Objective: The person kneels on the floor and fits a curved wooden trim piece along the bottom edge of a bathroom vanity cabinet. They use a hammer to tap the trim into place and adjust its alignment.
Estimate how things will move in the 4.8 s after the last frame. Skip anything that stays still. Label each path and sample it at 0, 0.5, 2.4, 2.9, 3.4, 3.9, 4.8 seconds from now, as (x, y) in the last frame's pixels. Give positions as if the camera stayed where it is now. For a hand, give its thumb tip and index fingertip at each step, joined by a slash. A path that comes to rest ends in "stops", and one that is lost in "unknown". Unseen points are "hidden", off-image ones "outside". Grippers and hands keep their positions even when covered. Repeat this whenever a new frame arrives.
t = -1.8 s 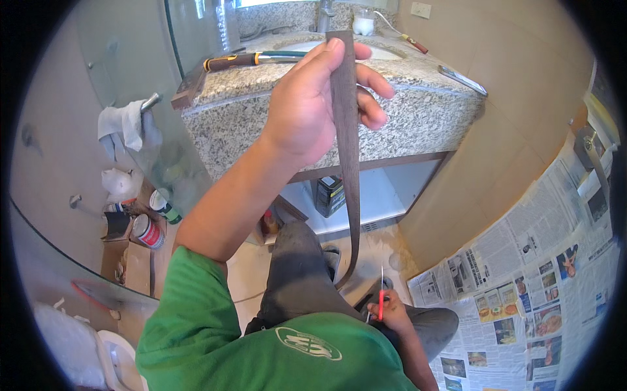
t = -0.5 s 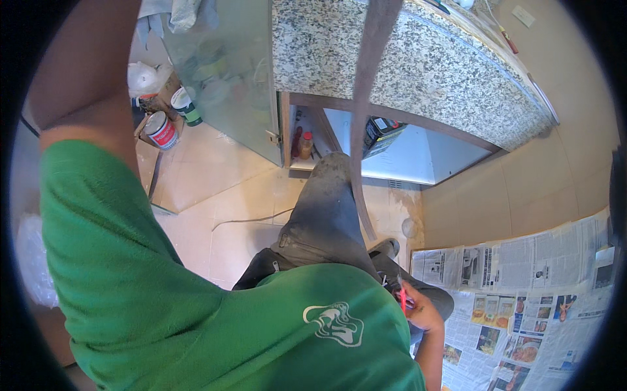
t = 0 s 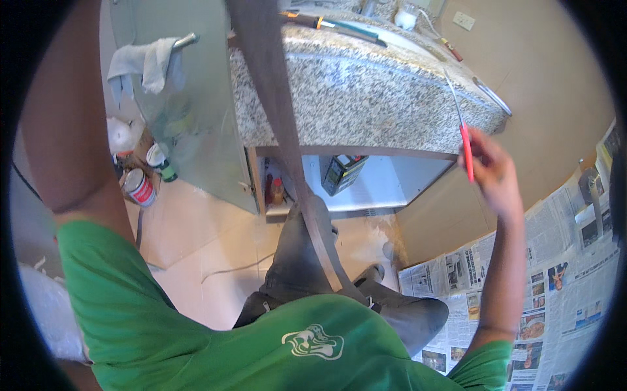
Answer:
long wood-grain trim strip: (289, 147) (284, 110) (219, 241) (252, 279) (255, 274) (262, 276) (264, 276)
red-handled scissors: (463, 132) (379, 51) hidden (338, 40) (338, 40) (338, 40) hidden
right hand: (463, 156)/(463, 130) (400, 56)/(388, 50) (363, 283)/(364, 291) (391, 304)/(393, 312) (395, 297)/(400, 306) (389, 291)/(395, 300) (386, 296)/(388, 303)

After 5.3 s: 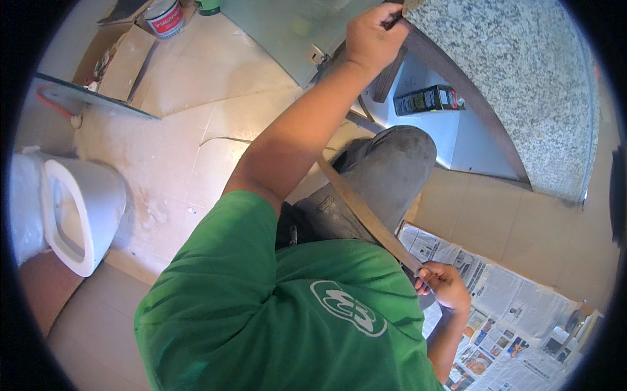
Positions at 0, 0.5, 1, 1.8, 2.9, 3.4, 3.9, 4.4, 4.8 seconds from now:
long wood-grain trim strip: (331, 176) (341, 175) (351, 182) (339, 177) (349, 174) (352, 175) (350, 177) stops
left hand: (408, 22)/(402, 12) (385, 15)/(385, 5) (378, 12)/(380, 6) (376, 12)/(376, 4) (381, 16)/(375, 14) (380, 16)/(371, 16) (381, 16)/(372, 16) (379, 16)/(369, 20) (392, 15)/(382, 5)
right hand: (421, 273)/(417, 280) (411, 277)/(409, 286) (406, 277)/(403, 284) (404, 272)/(402, 279) stops

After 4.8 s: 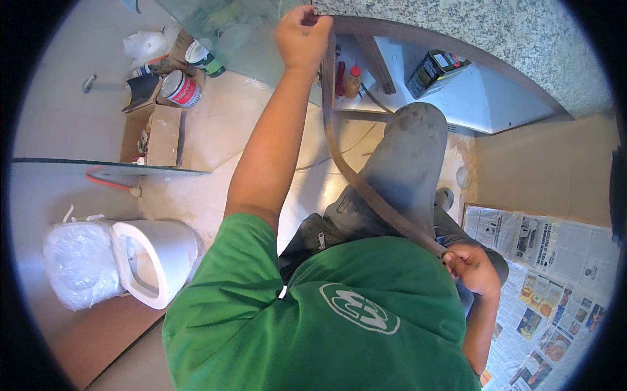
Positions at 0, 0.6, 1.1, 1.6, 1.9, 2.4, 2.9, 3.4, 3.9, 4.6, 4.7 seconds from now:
long wood-grain trim strip: (345, 170) (345, 168) (343, 170) (349, 171) (349, 171) (354, 170) (361, 162) (355, 166) (354, 166) (354, 161) (353, 161)
left hand: (325, 15)/(314, 11) (320, 16)/(313, 9) (321, 14)/(315, 10) (324, 34)/(318, 31) (324, 32)/(318, 30) (326, 33)/(316, 30) (327, 33)/(314, 32) (332, 33)/(319, 32) (336, 31)/(318, 28) (328, 35)/(316, 35) (328, 34)/(316, 34)

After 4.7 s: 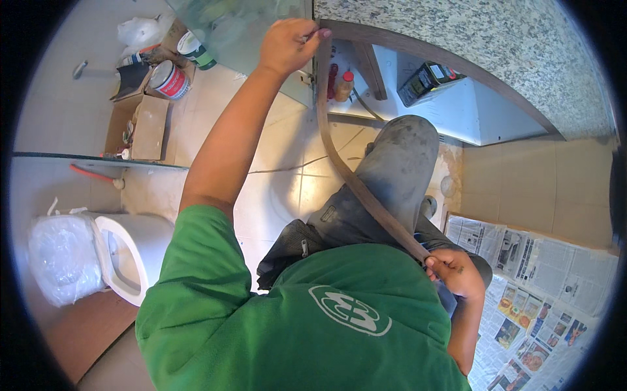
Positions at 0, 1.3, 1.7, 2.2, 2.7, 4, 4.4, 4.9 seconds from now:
long wood-grain trim strip: (342, 167) (321, 164) (332, 164) (319, 177) (370, 167) (352, 164) (347, 156) (349, 155)
left hand: (327, 35)/(314, 33) (349, 27)/(323, 25) (335, 29)/(319, 23) (318, 36)/(293, 32) (268, 123)/(281, 137) (336, 57)/(313, 45) (331, 59)/(314, 49) (328, 58)/(313, 50)
right hand: (427, 262)/(427, 269) (415, 241)/(418, 254) (408, 239)/(408, 246) (401, 247)/(402, 252) (408, 217)/(396, 231) (447, 269)/(447, 277) (438, 266)/(439, 274) (439, 266)/(438, 271)

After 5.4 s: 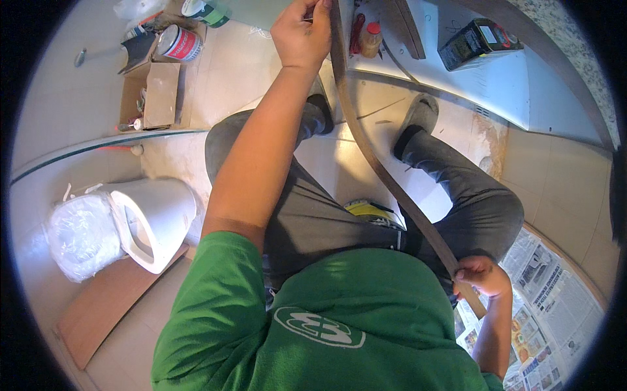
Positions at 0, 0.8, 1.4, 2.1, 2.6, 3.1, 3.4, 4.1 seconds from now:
long wood-grain trim strip: (361, 140) (353, 133) (366, 138) (375, 131) (375, 132) (374, 130) (372, 129) (365, 134)
left hand: (326, 1)/(318, 3) outside (331, 24)/(322, 22) (321, 22)/(316, 25) (323, 21)/(315, 23) (326, 8)/(315, 5) outside (330, 32)/(326, 32)

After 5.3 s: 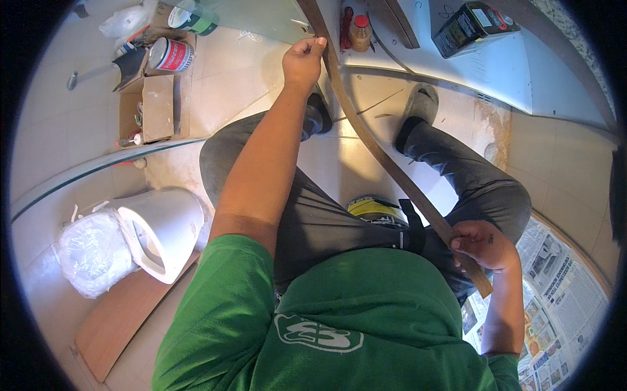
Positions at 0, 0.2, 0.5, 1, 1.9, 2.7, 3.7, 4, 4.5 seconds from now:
long wood-grain trim strip: (361, 130) (361, 130) (360, 129) (358, 127) (358, 124) (347, 115) (343, 110) stops
left hand: (324, 39)/(323, 44) (324, 39)/(321, 44) (326, 39)/(322, 44) (327, 46)/(326, 50) (326, 47)/(326, 52) (332, 54)/(336, 57) (334, 56)/(338, 62) stops
right hand: (451, 245)/(453, 250) (450, 244)/(453, 251) (450, 243)/(452, 249) (445, 239)/(445, 243) (441, 230)/(440, 237) (437, 225)/(438, 231) (423, 214)/(429, 224) (411, 200)/(414, 207) (403, 193)/(406, 201)

